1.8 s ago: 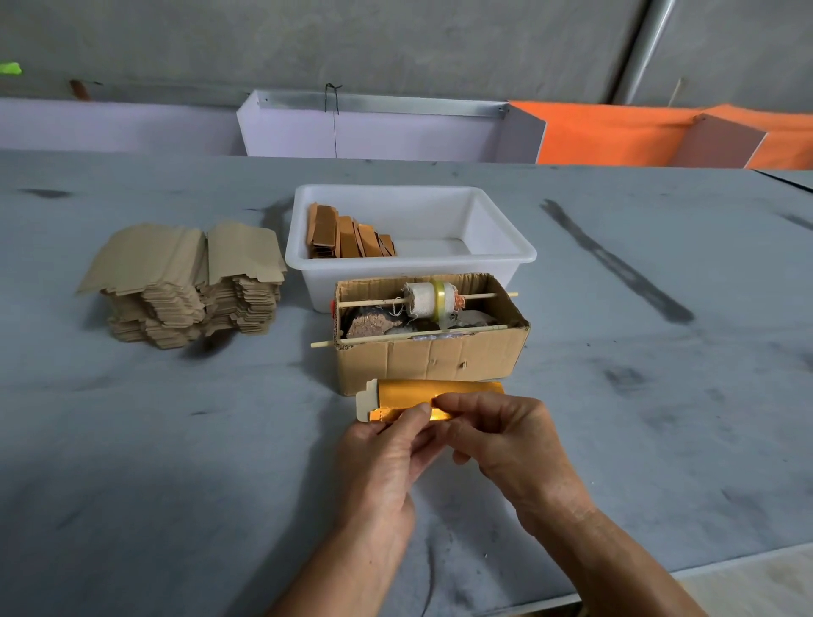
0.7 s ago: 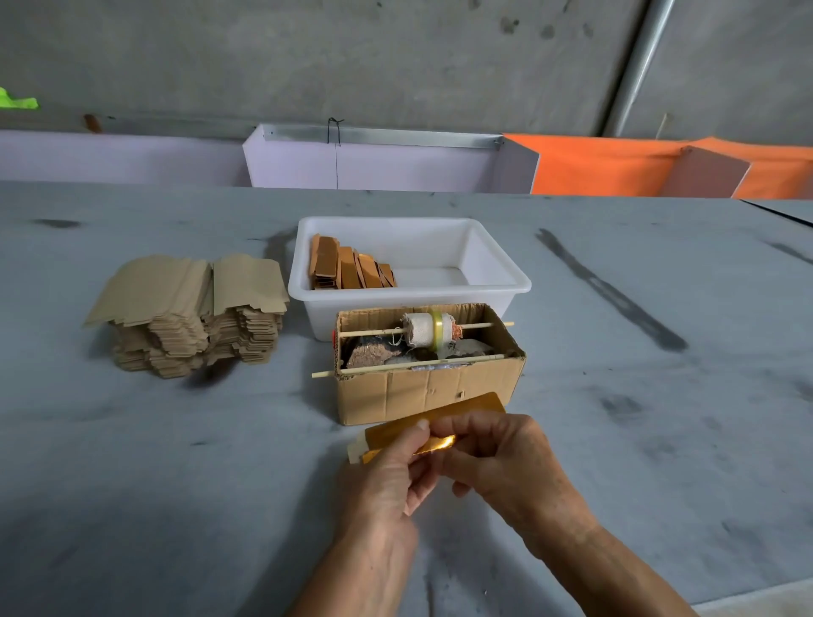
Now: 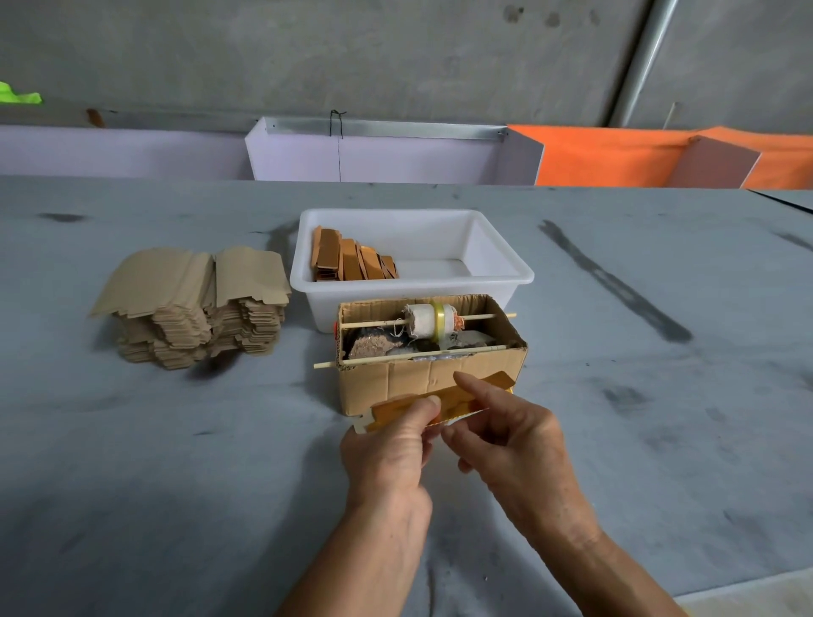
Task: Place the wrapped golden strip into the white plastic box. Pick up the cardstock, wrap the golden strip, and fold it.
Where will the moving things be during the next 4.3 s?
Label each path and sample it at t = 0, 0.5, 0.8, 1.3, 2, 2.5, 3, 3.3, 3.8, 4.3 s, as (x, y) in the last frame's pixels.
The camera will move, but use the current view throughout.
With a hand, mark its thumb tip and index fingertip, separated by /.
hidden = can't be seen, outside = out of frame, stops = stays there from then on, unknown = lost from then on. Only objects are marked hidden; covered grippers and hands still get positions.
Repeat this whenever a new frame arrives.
folded golden cardstock sleeve: (438, 403) (441, 403) (448, 408) (453, 412) (438, 392) (414, 402) (360, 317) (350, 240) (360, 249) (351, 257)
left hand: (437, 399)/(407, 395) (437, 399)/(404, 400) (441, 400)/(407, 404) (451, 405)/(414, 409) (433, 409)/(423, 404) (410, 406)/(396, 405) (347, 297)/(337, 299) (347, 240)/(336, 233) (291, 247)/(289, 233) (279, 268)/(276, 252)
right hand: (439, 428)/(451, 370) (436, 431)/(462, 365) (440, 431)/(473, 369) (463, 430)/(494, 368) (465, 404)/(545, 340) (423, 424)/(440, 425) (390, 330)/(391, 334) (370, 248)/(373, 252) (379, 242)/(373, 248) (360, 267)/(365, 267)

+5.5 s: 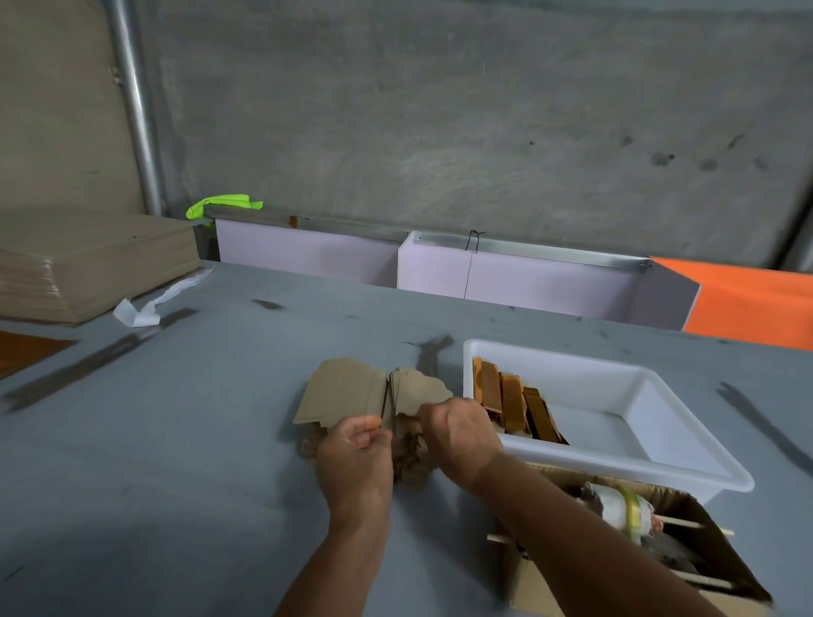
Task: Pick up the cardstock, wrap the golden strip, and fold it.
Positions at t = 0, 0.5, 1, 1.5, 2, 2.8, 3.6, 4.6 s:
golden cardstock with brown back: (420, 392) (451, 362) (521, 437) (613, 596) outside outside outside outside
left hand: (386, 432)/(384, 417) (401, 434)/(398, 419) (472, 416)/(474, 432) (559, 589)/(569, 594) outside outside outside outside
right hand: (420, 418)/(419, 414) (481, 348)/(475, 362) (586, 436)/(589, 463) outside outside outside outside outside

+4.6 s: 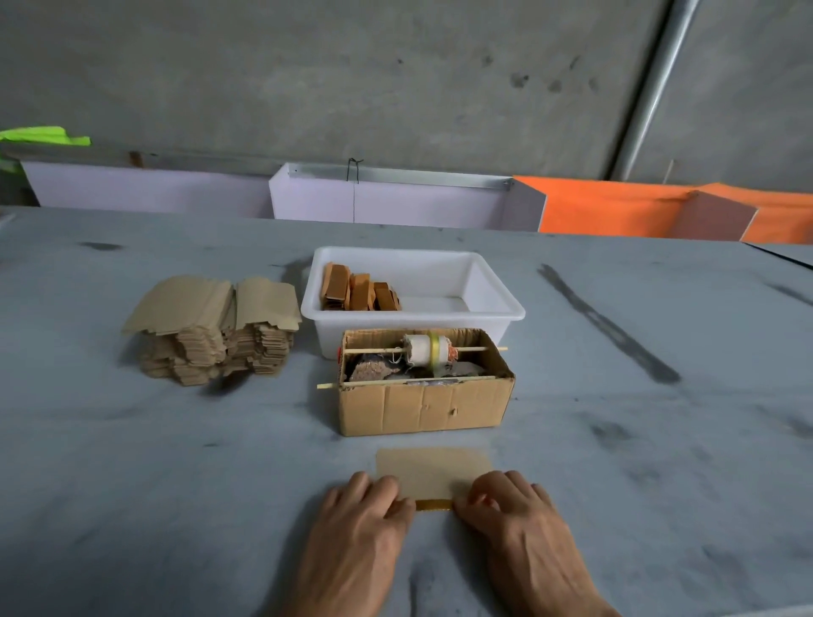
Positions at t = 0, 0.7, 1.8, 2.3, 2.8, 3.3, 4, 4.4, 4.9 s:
golden cardstock with brown back: (432, 476) (435, 477) (436, 477) (426, 493) (425, 496) (418, 497) (418, 496) (413, 504) (415, 491)
left hand: (391, 530)/(407, 540) (432, 474)/(411, 442) (424, 492)/(417, 450) (423, 459)/(417, 454) (421, 464)/(423, 458) (414, 454)/(421, 461) (416, 449)/(408, 446) (412, 455)/(416, 464) (410, 447)/(410, 459)
right hand: (487, 522)/(465, 520) (453, 497)/(463, 437) (459, 475)/(472, 438) (461, 458)/(463, 468) (453, 461)/(457, 464) (432, 446)/(450, 459) (432, 453)/(439, 451) (431, 459)/(426, 468) (430, 447)/(430, 462)

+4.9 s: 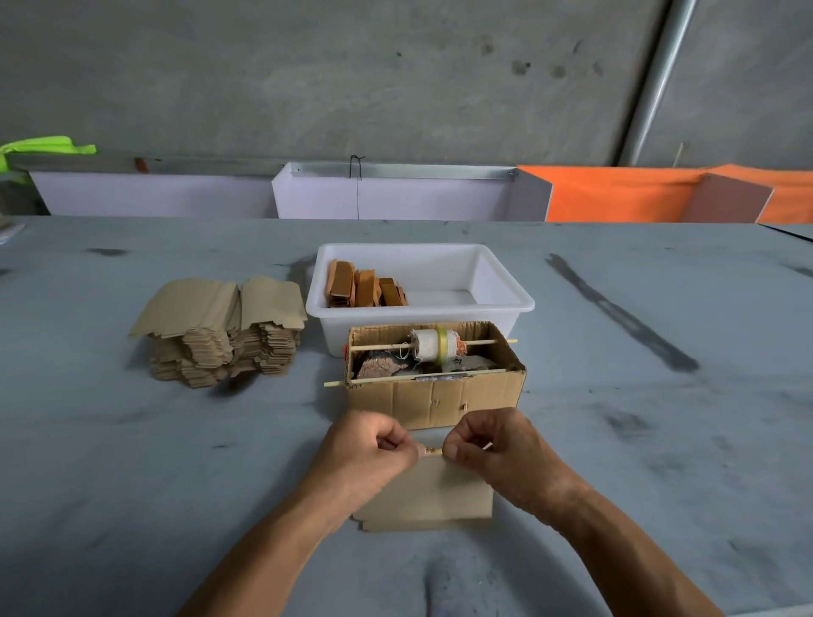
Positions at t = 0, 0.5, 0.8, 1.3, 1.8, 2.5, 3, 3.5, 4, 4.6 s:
golden cardstock with brown back: (427, 489) (421, 499) (419, 490) (428, 489) (427, 466) (442, 427) (445, 442) (450, 437) (445, 437) (444, 446)
left hand: (421, 444)/(421, 456) (410, 454)/(408, 459) (409, 445)/(410, 448) (398, 453)/(402, 451) (389, 447)/(393, 442) (408, 444)/(401, 430) (412, 441)/(403, 454) (417, 446)/(417, 447) (412, 441)/(409, 452) (431, 462)/(401, 435)
right hand: (441, 444)/(441, 459) (441, 458)/(449, 467) (463, 458)/(456, 461) (472, 452)/(460, 451) (498, 486)/(480, 436) (480, 451)/(476, 471) (491, 450)/(484, 468) (493, 452)/(486, 462) (495, 458)/(489, 466) (479, 466)/(511, 426)

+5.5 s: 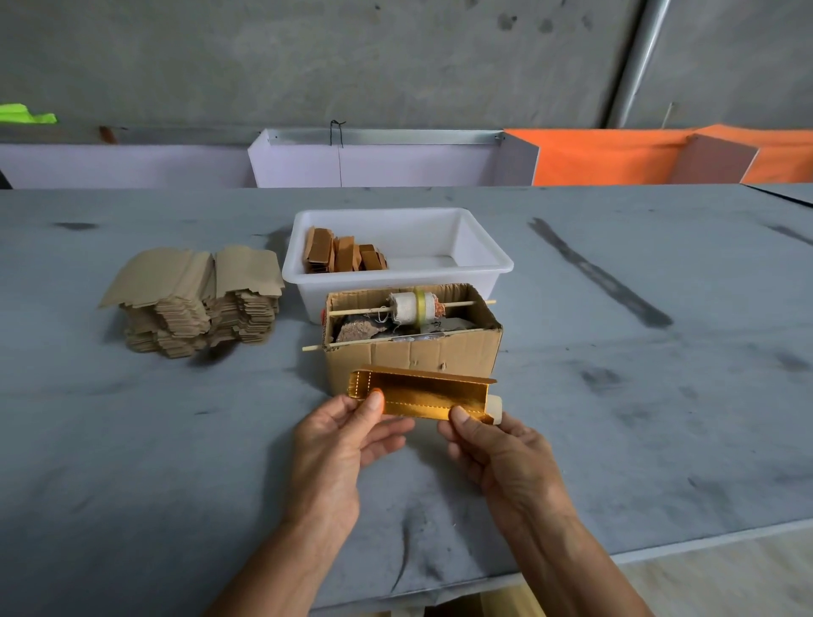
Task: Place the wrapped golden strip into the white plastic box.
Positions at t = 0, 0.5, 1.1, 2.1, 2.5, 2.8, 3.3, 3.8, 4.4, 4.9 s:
golden cardstock with brown back: (422, 394) (425, 398) (425, 416) (420, 424) (418, 430) (424, 433) (418, 428) (412, 408) (410, 408) (405, 405)
left hand: (384, 395)/(379, 407) (399, 412)/(391, 396) (409, 442)/(401, 411) (399, 431)/(393, 415) (397, 428)/(390, 402) (416, 440)/(407, 407) (404, 439)/(400, 423) (395, 421)/(378, 359) (403, 422)/(384, 404) (386, 401)/(380, 402)
right hand: (450, 421)/(447, 408) (450, 420)/(458, 399) (460, 449)/(470, 426) (442, 444)/(449, 430) (445, 438)/(448, 433) (447, 437)/(448, 429) (437, 433)/(439, 422) (417, 433)/(445, 373) (417, 427)/(440, 385) (419, 418)/(431, 411)

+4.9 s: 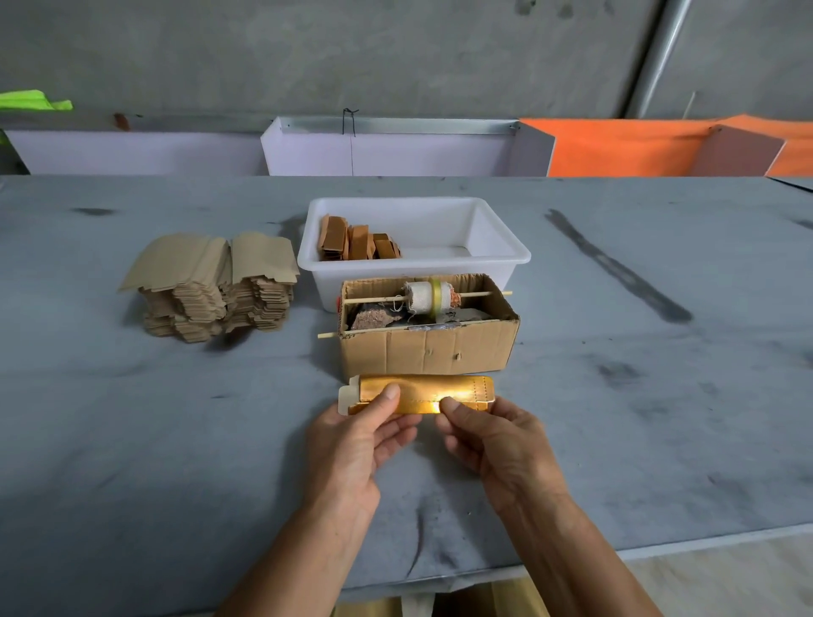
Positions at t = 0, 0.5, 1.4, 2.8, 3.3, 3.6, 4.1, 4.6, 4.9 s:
golden cardstock with brown back: (420, 394) (428, 391) (421, 376) stops
left hand: (401, 389)/(395, 390) (417, 387)/(410, 392) (415, 376)/(415, 378) stops
right hand: (435, 408)/(446, 401) (443, 403)/(452, 396) (451, 386)/(450, 388) (433, 319)/(449, 310) (431, 321)/(449, 306) (430, 322)/(443, 313) (441, 328)/(444, 314) stops

